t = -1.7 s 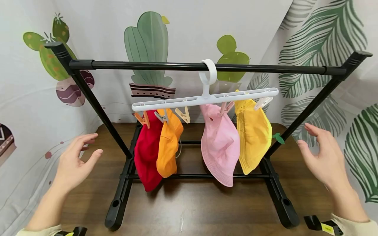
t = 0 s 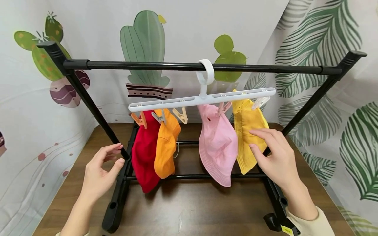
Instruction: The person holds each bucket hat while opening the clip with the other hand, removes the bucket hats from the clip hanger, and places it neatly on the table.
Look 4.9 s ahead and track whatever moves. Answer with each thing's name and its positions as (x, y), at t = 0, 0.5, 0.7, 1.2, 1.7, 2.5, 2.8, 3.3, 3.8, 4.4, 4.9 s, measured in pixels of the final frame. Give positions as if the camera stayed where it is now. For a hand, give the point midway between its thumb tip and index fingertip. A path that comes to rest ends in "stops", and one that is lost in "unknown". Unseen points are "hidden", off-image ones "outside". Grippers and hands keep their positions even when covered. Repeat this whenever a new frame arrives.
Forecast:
red bucket hat: (144, 153) (144, 153) (144, 153) (144, 153) (144, 153) (145, 156) (146, 157) (148, 162) (150, 167) (152, 175) (154, 180)
left hand: (122, 153) (131, 152) (134, 151) (138, 151) (139, 154) (139, 159) (141, 161) (145, 165) (148, 169) (151, 174) (154, 176)
right hand: (253, 139) (237, 136) (227, 136) (204, 139) (191, 138) (169, 137) (160, 137) (150, 135) (149, 131) (145, 134) (144, 135)

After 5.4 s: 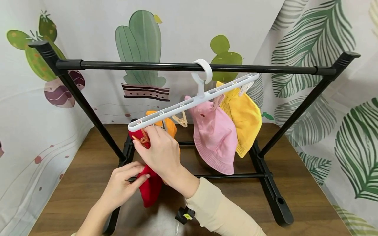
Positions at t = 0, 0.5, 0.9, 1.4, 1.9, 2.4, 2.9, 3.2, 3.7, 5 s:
red bucket hat: (150, 182) (146, 182) (142, 182) (139, 181) (135, 183) (128, 181) (119, 178) (113, 176) (101, 172) (68, 180)
left hand: (149, 177) (145, 174) (141, 172) (138, 170) (132, 172) (124, 168) (118, 164) (112, 161) (94, 160) (50, 162)

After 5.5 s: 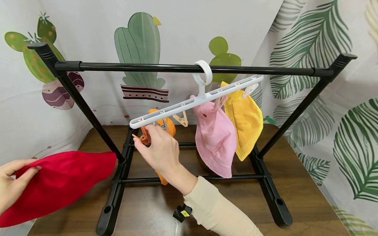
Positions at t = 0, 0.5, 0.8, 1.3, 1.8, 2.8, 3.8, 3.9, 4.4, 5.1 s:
red bucket hat: (58, 183) (55, 177) (58, 172) (68, 158) (73, 149) (96, 146) (94, 150) (94, 150) (95, 148) (96, 146)
left hand: (40, 162) (40, 158) (46, 152) (46, 144) (53, 137) (92, 141) (108, 159) stops

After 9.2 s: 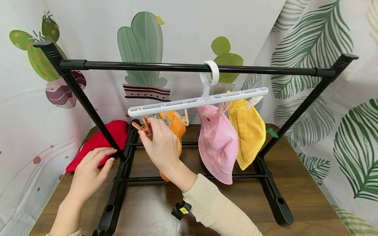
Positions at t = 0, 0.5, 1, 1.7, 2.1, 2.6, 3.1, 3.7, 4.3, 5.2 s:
orange bucket hat: (177, 132) (177, 132) (177, 132) (177, 132) (177, 132) (177, 132) (177, 132) (177, 132) (159, 151) (161, 157)
left hand: (115, 156) (122, 157) (127, 157) (134, 154) (140, 155) (143, 155) (150, 158) (158, 160) (158, 163) (159, 165)
right hand: (144, 125) (143, 122) (143, 120) (143, 124) (151, 119) (160, 115) (162, 114) (162, 113) (159, 114) (155, 113)

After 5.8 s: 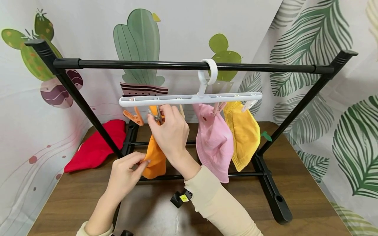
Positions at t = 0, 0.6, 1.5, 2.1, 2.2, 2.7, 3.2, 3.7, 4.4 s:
orange bucket hat: (155, 155) (156, 160) (144, 162) (136, 162) (135, 161) (126, 162) (112, 165) (94, 170) (80, 173)
left hand: (150, 162) (144, 151) (135, 145) (125, 147) (123, 147) (113, 148) (93, 151) (70, 156) (53, 159)

